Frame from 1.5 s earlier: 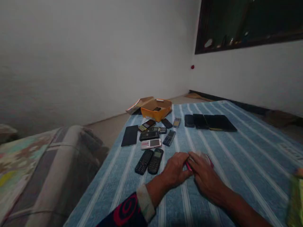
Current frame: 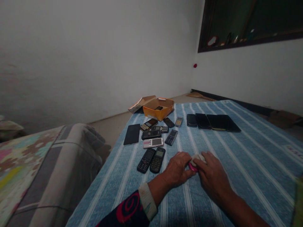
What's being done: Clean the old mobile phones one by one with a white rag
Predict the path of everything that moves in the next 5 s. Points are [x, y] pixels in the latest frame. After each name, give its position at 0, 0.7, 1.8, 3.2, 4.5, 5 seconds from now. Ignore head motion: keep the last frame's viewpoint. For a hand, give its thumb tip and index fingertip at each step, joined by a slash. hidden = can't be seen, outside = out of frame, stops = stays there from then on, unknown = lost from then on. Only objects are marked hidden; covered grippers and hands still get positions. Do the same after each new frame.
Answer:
left hand: [197, 173]/[193, 167] [195, 174]/[193, 165] [192, 171]/[190, 162] [195, 173]/[191, 153] stops
right hand: [202, 167]/[194, 161] [199, 169]/[189, 160] [195, 163]/[190, 164] [200, 165]/[191, 161] [207, 163]/[197, 158] [198, 169]/[189, 161]

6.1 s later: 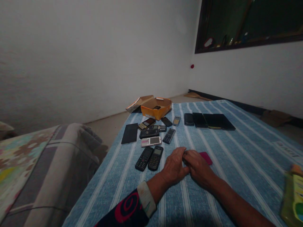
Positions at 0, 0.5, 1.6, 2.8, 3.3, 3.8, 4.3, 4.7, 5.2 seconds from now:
pink mobile phone: [201, 159] [201, 158] [201, 159] [195, 161] stops
right hand: [187, 162]/[180, 161] [186, 164]/[179, 164] [186, 164]/[179, 165] [190, 159]/[185, 160] [194, 159]/[190, 160] [191, 159]/[187, 160] [204, 156]/[199, 155] [205, 158]/[201, 158] [192, 162]/[187, 161]

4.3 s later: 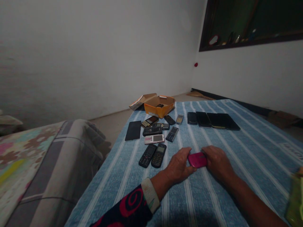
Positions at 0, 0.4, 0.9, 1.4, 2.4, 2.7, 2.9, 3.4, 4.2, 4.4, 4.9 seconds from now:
left hand: [196, 171]/[193, 151] [196, 170]/[193, 151] [195, 169]/[193, 150] [194, 167]/[194, 152] [196, 169]/[194, 152] [196, 169]/[194, 152] [196, 170]/[194, 152] [196, 169]/[195, 152] [196, 167]/[197, 157] [196, 167]/[197, 157] [195, 168]/[195, 154]
right hand: [207, 155]/[202, 153] [208, 157]/[204, 157] [195, 160]/[190, 159] [193, 160]/[186, 160] [205, 155]/[201, 154] [208, 157]/[203, 155] [209, 158]/[204, 155] [207, 156]/[201, 154] [209, 155]/[205, 152] stops

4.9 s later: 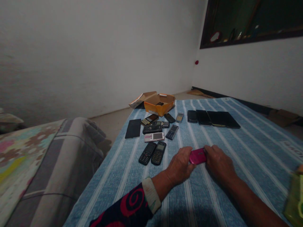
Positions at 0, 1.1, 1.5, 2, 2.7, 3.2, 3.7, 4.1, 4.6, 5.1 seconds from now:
white rag: hidden hidden hidden [200, 150] [197, 152] [192, 155] [191, 154] [193, 155] [193, 154] [192, 157]
left hand: [194, 166]/[195, 152] [194, 165]/[194, 153] [195, 165]/[194, 155] [194, 164]/[195, 156] [194, 167]/[196, 155] [194, 165]/[195, 155] [192, 163]/[192, 160] [189, 163]/[191, 160] [189, 165]/[189, 164] [189, 165]/[191, 168]
right hand: [208, 153]/[205, 152] [207, 150]/[205, 151] [203, 158]/[199, 154] [196, 163]/[187, 159] [195, 164]/[185, 158] [196, 164]/[187, 161] [196, 166]/[187, 159] [199, 165]/[189, 155] [195, 165]/[189, 159] [195, 163]/[190, 161]

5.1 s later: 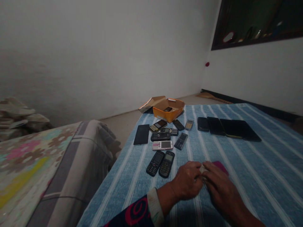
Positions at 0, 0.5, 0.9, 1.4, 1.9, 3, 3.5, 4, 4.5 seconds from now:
pink mobile phone: [217, 168] [217, 169] [217, 169] [216, 169] [217, 169] [213, 171] [218, 169] [211, 172] [216, 170]
left hand: [201, 179]/[203, 183] [202, 178]/[203, 173] [203, 179]/[204, 175] [206, 179]/[205, 182] [205, 179]/[205, 183] [207, 184]/[206, 174] [208, 183]/[207, 165] [212, 187]/[206, 166] [210, 184]/[207, 170]
right hand: [207, 179]/[201, 175] [208, 178]/[200, 174] [207, 179]/[201, 171] [206, 181]/[201, 172] [208, 180]/[200, 172] [214, 179]/[205, 170] [208, 180]/[197, 170] [217, 173]/[208, 165] [210, 176]/[200, 169]

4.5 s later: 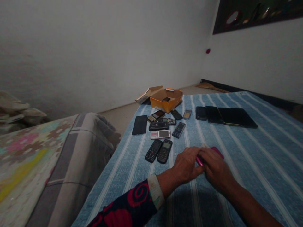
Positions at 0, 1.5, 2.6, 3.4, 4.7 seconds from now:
pink mobile phone: [210, 155] [205, 158] [205, 159] [209, 157] [203, 157]
white rag: hidden [206, 152] [203, 153] [218, 148] [209, 148]
right hand: [205, 161]/[195, 155] [211, 155]/[203, 151] [208, 157]/[200, 153] [219, 148]/[216, 145] [206, 159]/[198, 155]

